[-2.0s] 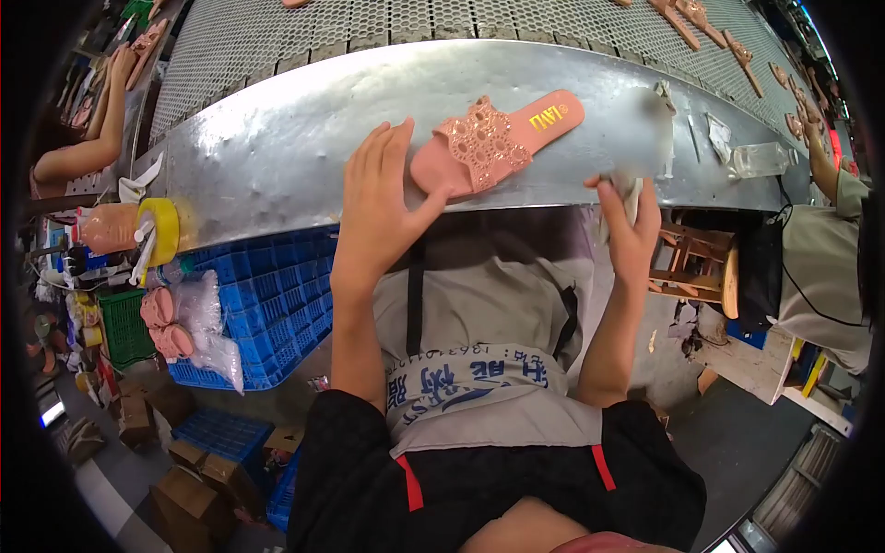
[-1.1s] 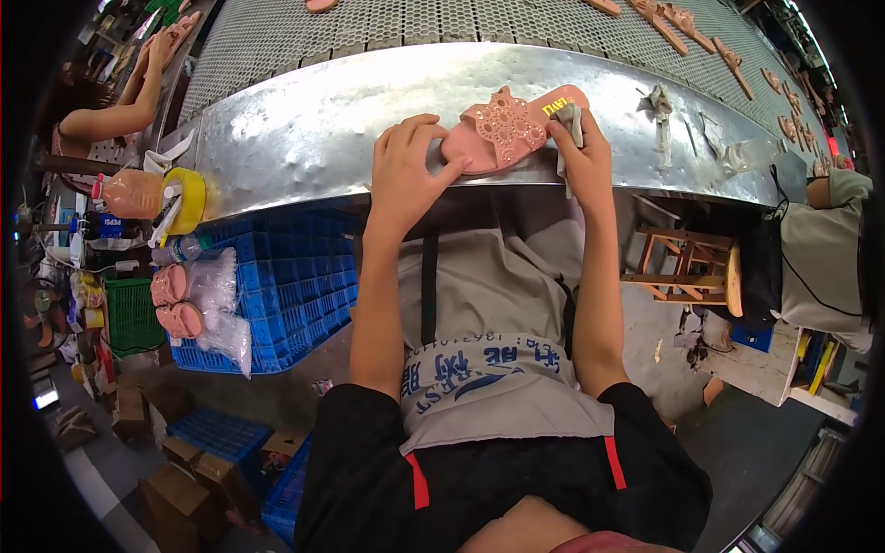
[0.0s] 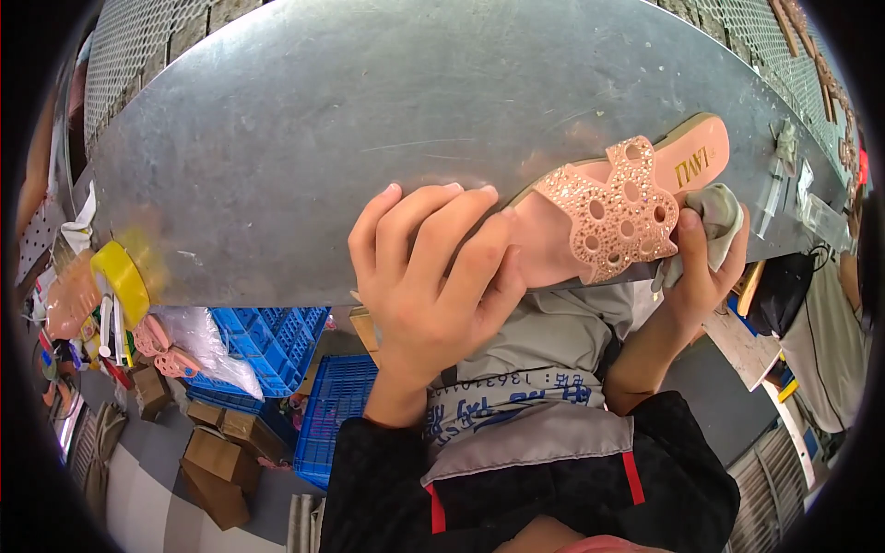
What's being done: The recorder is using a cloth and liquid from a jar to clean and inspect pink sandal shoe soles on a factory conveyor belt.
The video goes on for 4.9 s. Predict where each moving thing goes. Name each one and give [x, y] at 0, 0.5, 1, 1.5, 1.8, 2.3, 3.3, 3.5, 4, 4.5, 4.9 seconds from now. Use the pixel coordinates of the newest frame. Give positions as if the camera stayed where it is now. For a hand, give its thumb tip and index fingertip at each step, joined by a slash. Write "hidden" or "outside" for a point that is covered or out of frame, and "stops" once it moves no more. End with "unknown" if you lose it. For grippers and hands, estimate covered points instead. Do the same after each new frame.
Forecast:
pink rhinestone sandal: [615, 205] [615, 203] [617, 195] [641, 179] [591, 175] [514, 261] [481, 209] [485, 206] [485, 210] stops
soiled grey cloth: [711, 221] [712, 222] [717, 217] [737, 234] [719, 174] [619, 270] [594, 286] [593, 280] [579, 279] [591, 292] [594, 284]
left hand: [496, 246]/[504, 221] [497, 244]/[493, 230] [500, 238]/[496, 240] [623, 242]/[658, 202] [577, 250]/[591, 241] [436, 208]/[524, 142] [507, 89]/[500, 39] [512, 88]/[505, 37] [498, 84]/[495, 44] [526, 110]/[515, 110] [518, 103]/[497, 106]
right hand: [687, 213]/[699, 195] [686, 213]/[701, 195] [697, 204]/[705, 190] [735, 218]/[742, 200] [719, 168]/[723, 151] [613, 285]/[615, 262] [607, 311]/[600, 286] [603, 317]/[597, 291] [599, 317]/[591, 288] [598, 327]/[595, 298] [609, 317]/[601, 293]

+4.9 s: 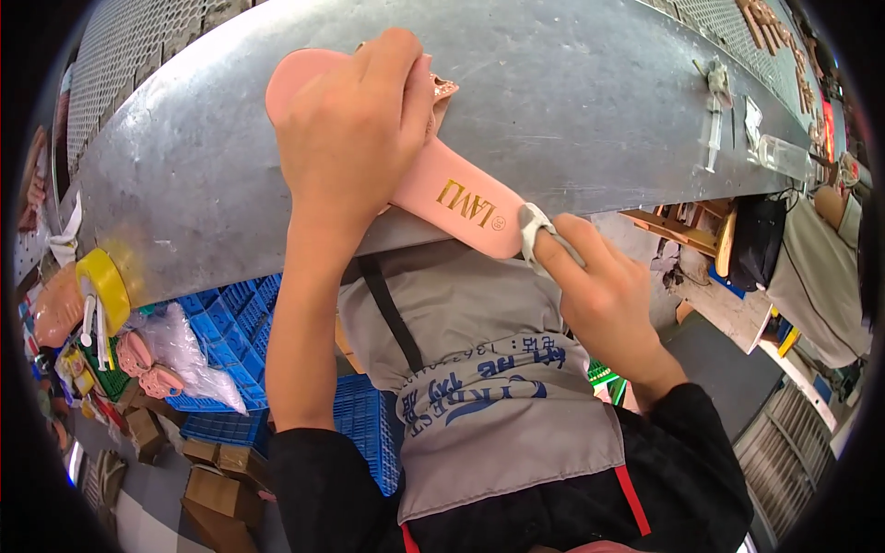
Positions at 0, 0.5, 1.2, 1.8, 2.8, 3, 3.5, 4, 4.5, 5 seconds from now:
soiled grey cloth: [535, 228] [535, 222] [520, 215] [530, 203] [545, 240] [536, 231] [564, 235] [538, 224] [539, 239] [532, 223]
left hand: [423, 64]/[404, 68] [434, 54]/[418, 57] [431, 56]/[418, 58] [432, 57]/[420, 59] [433, 59]/[420, 61] [435, 53]/[421, 56] [433, 54]/[420, 57] [434, 54]/[421, 58] [432, 59]/[416, 62] [433, 51]/[420, 53]
right hand: [560, 261]/[542, 233] [559, 259]/[541, 227] [554, 255]/[524, 222] [563, 252]/[538, 216] [572, 280]/[549, 246] [566, 263]/[539, 227] [548, 252]/[554, 229] [565, 258]/[543, 231] [562, 277]/[540, 244] [561, 266]/[535, 235]

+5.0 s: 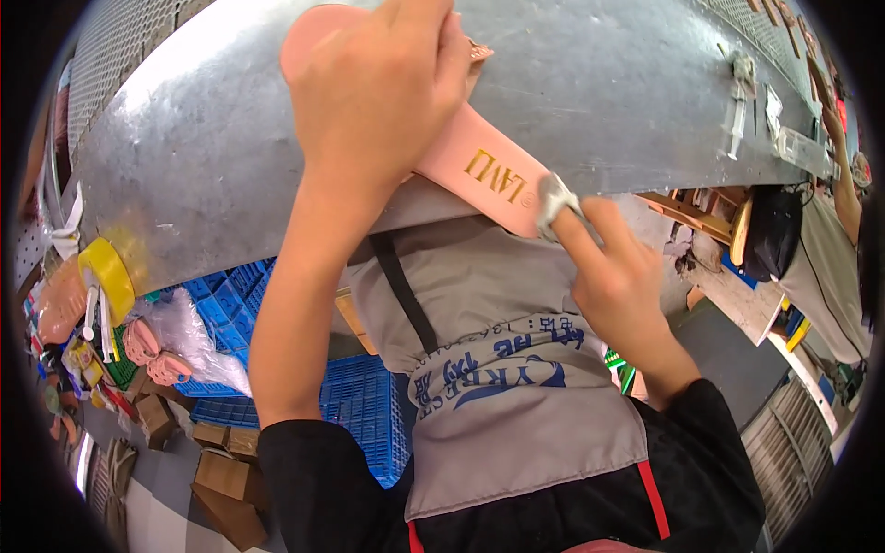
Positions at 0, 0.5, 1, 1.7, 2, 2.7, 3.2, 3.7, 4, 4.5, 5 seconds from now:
pink rhinestone sandal: [438, 130] [432, 123] [422, 116] [399, 120] [415, 130] [435, 135] [427, 135] [437, 137] [430, 123] [416, 115] [412, 112]
soiled grey cloth: [555, 200] [582, 274] [526, 288] [528, 195] [529, 199] [534, 202] [536, 200] [535, 202] [534, 194] [513, 178] [582, 237]
left hand: [453, 20]/[439, 22] [444, 22]/[424, 28] [336, 116]/[467, 56] [409, 58]/[427, 7] [425, 58]/[441, 12] [442, 51]/[467, 10] [431, 48]/[457, 14] [431, 50]/[458, 12] [425, 43]/[450, 8] [415, 40]/[437, 6] [559, 313]/[528, 249]
right hand: [583, 246]/[558, 212] [596, 298]/[588, 265] [549, 304]/[531, 282] [554, 231]/[539, 196] [559, 241]/[544, 205] [574, 249]/[553, 211] [578, 253]/[558, 211] [576, 254]/[557, 215] [576, 251]/[554, 208] [553, 218]/[533, 187] [593, 267]/[590, 243]

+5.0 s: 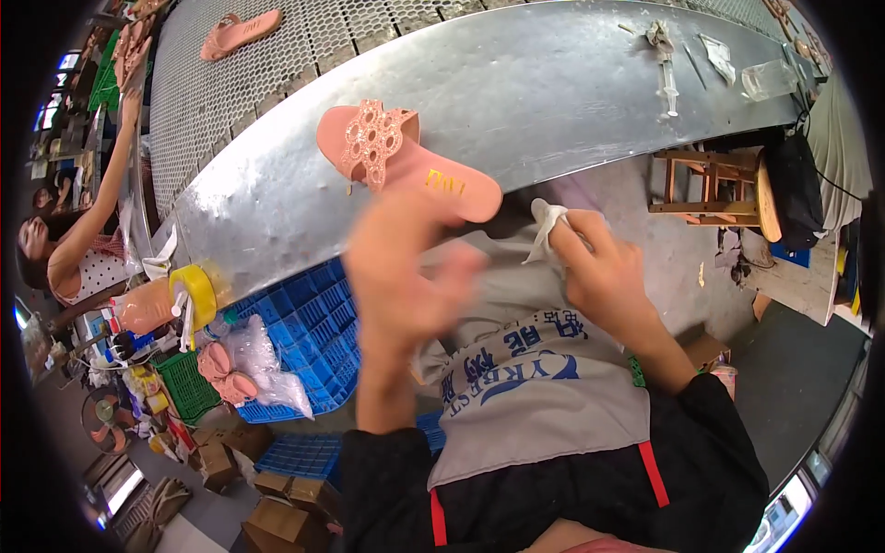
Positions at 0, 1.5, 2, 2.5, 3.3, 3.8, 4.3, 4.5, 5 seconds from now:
soiled grey cloth: [545, 225] [790, 80] [783, 73] [736, 117] [789, 94] [736, 158] [503, 197] [491, 185] [512, 209]
clear plastic bottle: [769, 79] [759, 88] [752, 83] [758, 91] stops
left hand: [476, 243]/[454, 211] [295, 215]/[293, 205] [321, 206]/[322, 198] [330, 202]/[332, 196] [326, 204]/[328, 196] [310, 212]/[312, 198] [388, 135]/[389, 104] [391, 133]/[388, 100] [402, 136]/[394, 104]
right hand: [569, 252]/[547, 225] [797, 83]/[799, 82] [775, 70]/[788, 72] [762, 113]/[760, 107] [783, 90]/[794, 98] [764, 118]/[755, 106] [532, 219]/[505, 199] [520, 210]/[494, 189] [541, 234]/[514, 212]

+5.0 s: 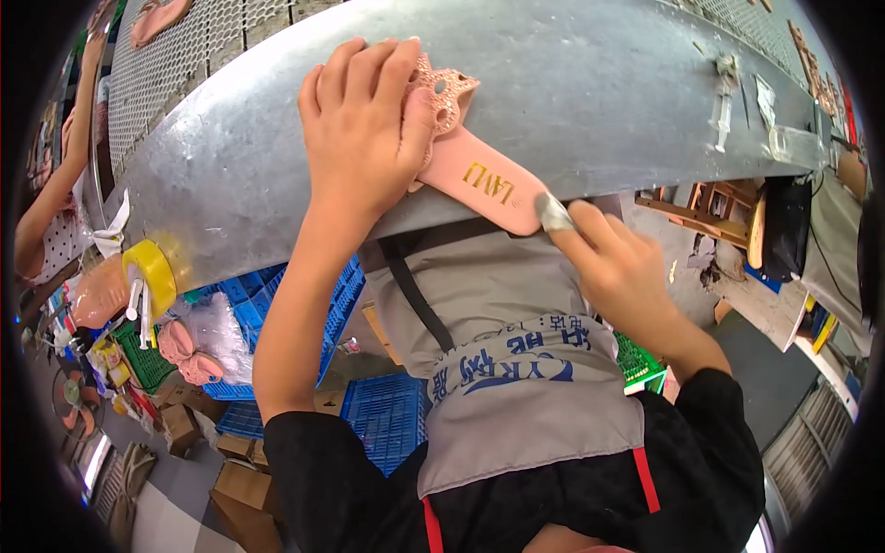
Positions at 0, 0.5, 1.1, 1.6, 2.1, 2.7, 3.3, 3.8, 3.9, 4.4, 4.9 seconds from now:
pink rhinestone sandal: [438, 149] [439, 153] [443, 150] [445, 151] [439, 151] [443, 155] [446, 148] [426, 155] [419, 148] [418, 133] [426, 128]
soiled grey cloth: [552, 213] [532, 189] [532, 189] [519, 169] [483, 142] [491, 155] [484, 132] [496, 173] [575, 132] [727, 96] [727, 96]
white cloth: [765, 101] [765, 101] [765, 101] [765, 101] [765, 101] [765, 101] [765, 101] [765, 101] [765, 101] [760, 91] [740, 82]
right hand: [580, 248]/[557, 220] [567, 231]/[544, 206] [567, 228]/[545, 203] [555, 211]/[534, 194] [508, 187]/[509, 172] [525, 197]/[519, 184] [517, 176]/[495, 156] [545, 212]/[520, 184] [612, 184]/[593, 142] [767, 86]/[766, 80] [758, 97]/[760, 91]

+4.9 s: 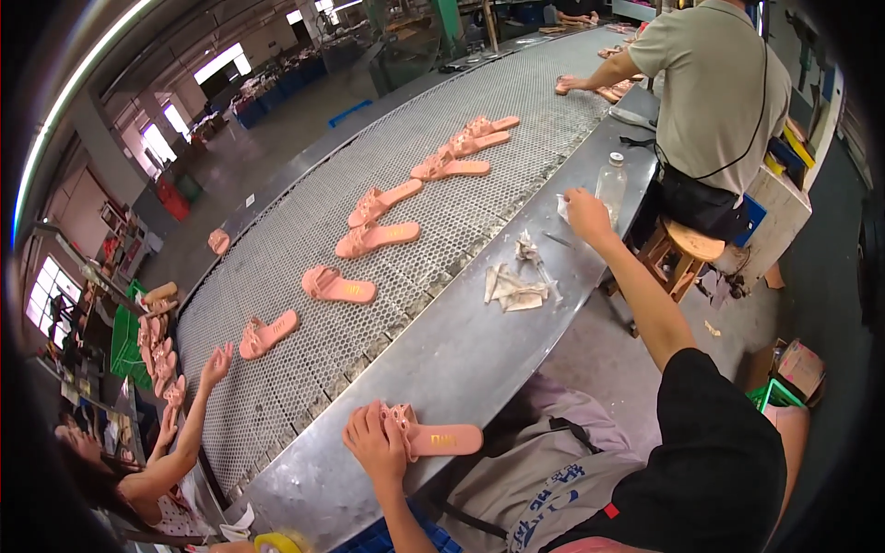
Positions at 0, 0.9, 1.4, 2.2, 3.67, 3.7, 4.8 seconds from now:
pink rhinestone sandal: [416, 437] [427, 423] stops
white cloth: [564, 207] [532, 386] [524, 394] [530, 392] [603, 298] [614, 281] [626, 142]
left hand: [389, 422]/[376, 405] [526, 385]/[522, 377] [494, 344]/[503, 341] [480, 346]/[479, 340] [472, 420]/[478, 406] [454, 432]/[459, 419] [367, 484]/[373, 480]
right hand: [572, 206]/[570, 198] [542, 398]/[532, 375] [537, 387]/[532, 383] [533, 372]/[522, 361] [607, 265]/[605, 274] [614, 250]/[612, 255] [636, 147]/[628, 140]

